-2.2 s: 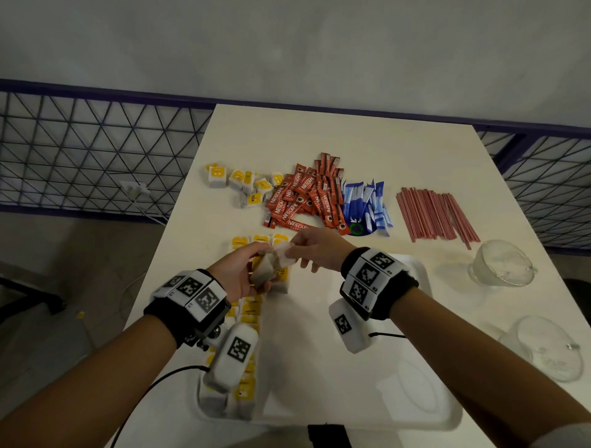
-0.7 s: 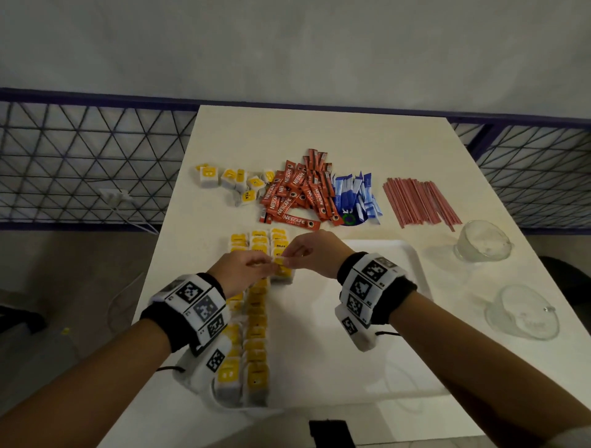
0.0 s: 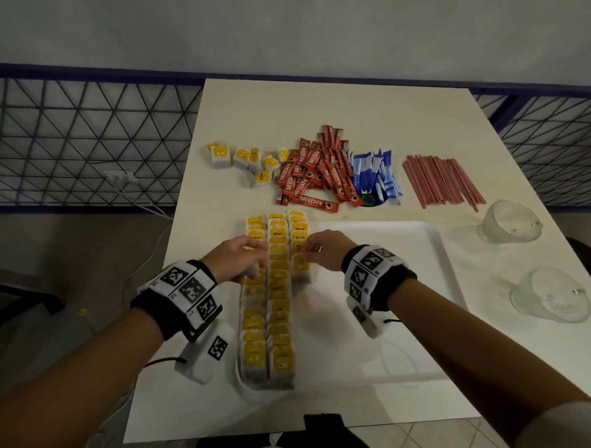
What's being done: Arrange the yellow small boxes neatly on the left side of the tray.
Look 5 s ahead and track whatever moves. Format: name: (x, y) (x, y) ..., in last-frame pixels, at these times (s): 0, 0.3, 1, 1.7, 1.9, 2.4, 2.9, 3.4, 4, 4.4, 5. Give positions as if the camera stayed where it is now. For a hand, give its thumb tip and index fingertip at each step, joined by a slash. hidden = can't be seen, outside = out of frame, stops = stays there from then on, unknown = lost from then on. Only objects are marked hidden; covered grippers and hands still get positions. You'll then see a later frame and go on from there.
yellow-tagged tea bag: (252, 267) (253, 262) (270, 248) (294, 232) (295, 239) (302, 252) (304, 279) (300, 281) (309, 277) (311, 259) (309, 285)
left hand: (266, 258)/(271, 249) (265, 250)/(270, 244) (274, 255)/(282, 235) (297, 233)/(288, 238) (300, 239)/(291, 246) (307, 248)/(296, 255) (313, 273)/(304, 274) (300, 280)/(301, 273) (306, 275)/(309, 271) (309, 253)/(300, 252) (311, 281)/(306, 274)
right hand: (301, 254)/(303, 253) (301, 246)/(303, 243) (295, 227)/(303, 236) (299, 223)/(305, 228) (298, 231)/(311, 224) (307, 240)/(307, 236) (306, 271)/(308, 267) (314, 259)/(315, 258) (316, 256)/(316, 259) (314, 263)/(307, 262) (309, 279)/(310, 272)

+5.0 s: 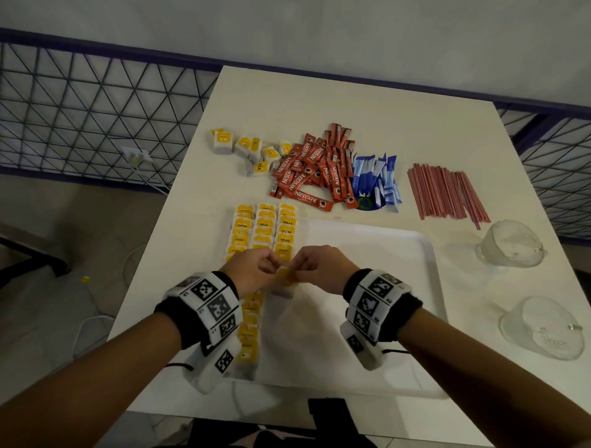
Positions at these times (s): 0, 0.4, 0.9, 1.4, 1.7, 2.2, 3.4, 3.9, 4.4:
yellow-tagged tea bag: (285, 280) (281, 267) stops
yellow-tagged tea bag: hidden hidden hidden hidden hidden (280, 160) (229, 184) (248, 210) (265, 232)
yellow-tagged tea bag: hidden hidden hidden hidden hidden hidden (213, 216) (199, 230) (206, 239)
left hand: (288, 275)/(284, 268) (272, 256)/(270, 244) (249, 228)/(248, 223) (226, 182)/(220, 169) (257, 171)/(255, 136) (265, 171)/(267, 156) (217, 184)/(239, 200) (237, 209)/(233, 221) (234, 216)/(228, 225)
right hand: (286, 273)/(290, 267) (286, 257)/(287, 252) (279, 247)/(285, 240) (275, 151)/(283, 136) (284, 165)/(286, 147) (281, 167)/(276, 157) (218, 194)/(214, 186) (243, 210)/(238, 186) (264, 226)/(272, 224)

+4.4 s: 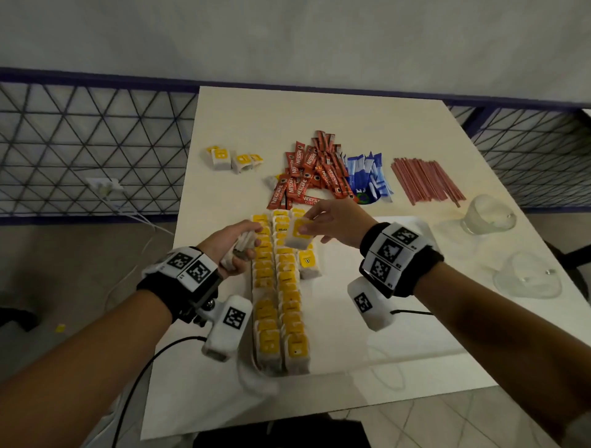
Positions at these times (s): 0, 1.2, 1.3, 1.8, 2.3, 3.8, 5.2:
yellow-tagged tea bag: (298, 233) (309, 275) (310, 277) (310, 273) hidden hidden hidden
yellow-tagged tea bag: hidden hidden hidden hidden (286, 260) (317, 273) (311, 282)
yellow-tagged tea bag: (239, 249) (248, 286) (248, 284) (255, 274) (270, 271) (295, 292) (262, 275)
left hand: (262, 224)/(259, 232) (271, 257)/(267, 268) (269, 255)/(266, 264) (273, 248)/(273, 258) (277, 235)/(291, 257) (322, 275)/(315, 276) (280, 256)/(279, 259)
right hand: (297, 227)/(304, 225) (305, 266)/(317, 256) (307, 270)/(321, 256) (316, 275)/(323, 267) (283, 278)/(296, 264) (317, 269)/(312, 260) (309, 272)/(311, 269)

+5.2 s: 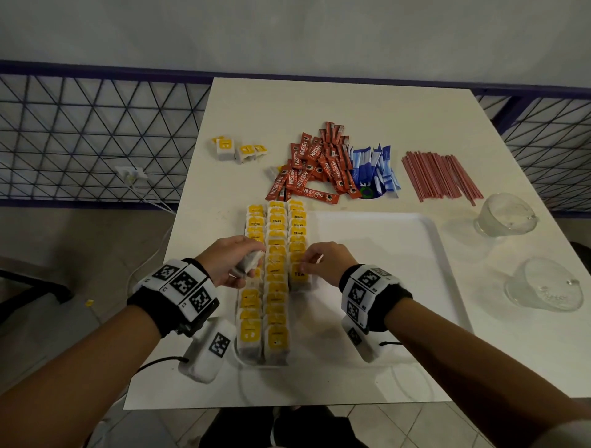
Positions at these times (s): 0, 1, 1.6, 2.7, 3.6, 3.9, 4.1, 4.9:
yellow-tagged tea bag: hidden (281, 267) (279, 268) (310, 270) (303, 309) (299, 295) stops
yellow-tagged tea bag: (247, 264) (269, 276) (270, 285) hidden hidden (251, 295) (250, 298) (243, 287)
left hand: (266, 246)/(265, 249) (278, 239)/(297, 253) (290, 265)/(295, 262) (304, 266)/(302, 268) (277, 283)/(279, 276) (263, 273)/(278, 282) (259, 273)/(274, 281) (256, 276)/(270, 279)
right hand: (298, 264)/(302, 262) (286, 262)/(295, 265) (297, 263)/(302, 261) (315, 267)/(318, 249) (304, 299)/(306, 299) (298, 284)/(300, 284) (298, 275)/(303, 273) (299, 280)/(303, 276)

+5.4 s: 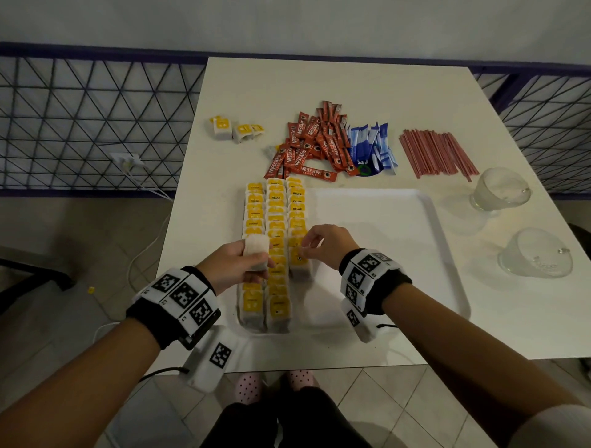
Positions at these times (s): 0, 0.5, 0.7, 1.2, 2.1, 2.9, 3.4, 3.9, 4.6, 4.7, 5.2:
yellow-tagged tea bag: (256, 251) (287, 241) (305, 234) (300, 246) (300, 268) stops
bunch of yellow-tagged tea bags: (222, 127) (222, 127) (222, 127) (222, 127) (222, 127) (222, 127) (222, 127) (221, 125) (255, 137) (252, 137) (227, 119)
yellow-tagged tea bag: (272, 151) (272, 151) (272, 151) (272, 151) (272, 151) (272, 151) (272, 151) (273, 152) (279, 110) (282, 110) (266, 110)
yellow-tagged tea bag: (248, 131) (248, 131) (248, 131) (248, 131) (248, 131) (248, 131) (248, 131) (248, 131) (239, 139) (238, 140) (231, 146)
left hand: (267, 251)/(274, 246) (297, 241)/(301, 246) (298, 242)/(287, 221) (300, 246)/(300, 251) (296, 272)/(288, 264) (288, 240)/(280, 235) (235, 169)/(230, 164) (234, 142)/(214, 114) (255, 141)/(251, 133) (252, 140)/(247, 133) (239, 122)/(232, 120)
right hand: (298, 248)/(302, 244) (291, 237)/(297, 236) (307, 229)/(317, 233) (307, 243)/(310, 232) (301, 265)/(301, 262) (302, 227)/(312, 220) (288, 148)/(286, 156) (269, 144)/(284, 143) (279, 112)/(279, 112) (280, 111)/(280, 112) (265, 114)/(267, 111)

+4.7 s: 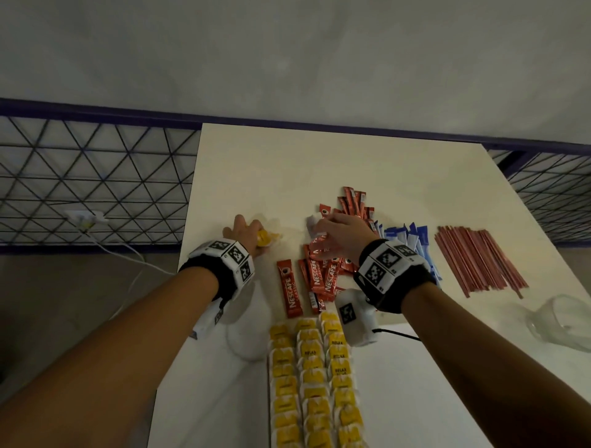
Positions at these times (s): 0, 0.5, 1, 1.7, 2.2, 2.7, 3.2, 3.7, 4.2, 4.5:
bunch of yellow-tagged tea bags: (264, 238) (242, 241) (209, 284) (189, 312) (179, 297) (273, 381) outside outside outside outside
yellow-tagged tea bag: (313, 226) (301, 240) hidden hidden hidden hidden hidden hidden hidden hidden
yellow-tagged tea bag: (253, 259) (246, 277) (244, 275) (241, 272) (231, 287) (327, 351) outside outside outside outside
left hand: (265, 246)/(256, 232) (257, 242)/(249, 242) (218, 249)/(237, 268) (210, 291)/(201, 314) (199, 270)/(204, 266) (316, 359)/(305, 366) (388, 436)/outside outside outside outside
right hand: (311, 227)/(311, 229) (300, 247)/(302, 242) (216, 321)/(216, 305) (243, 271)/(260, 265) (227, 288)/(254, 290) (323, 361)/(340, 358) (374, 440)/outside outside outside outside

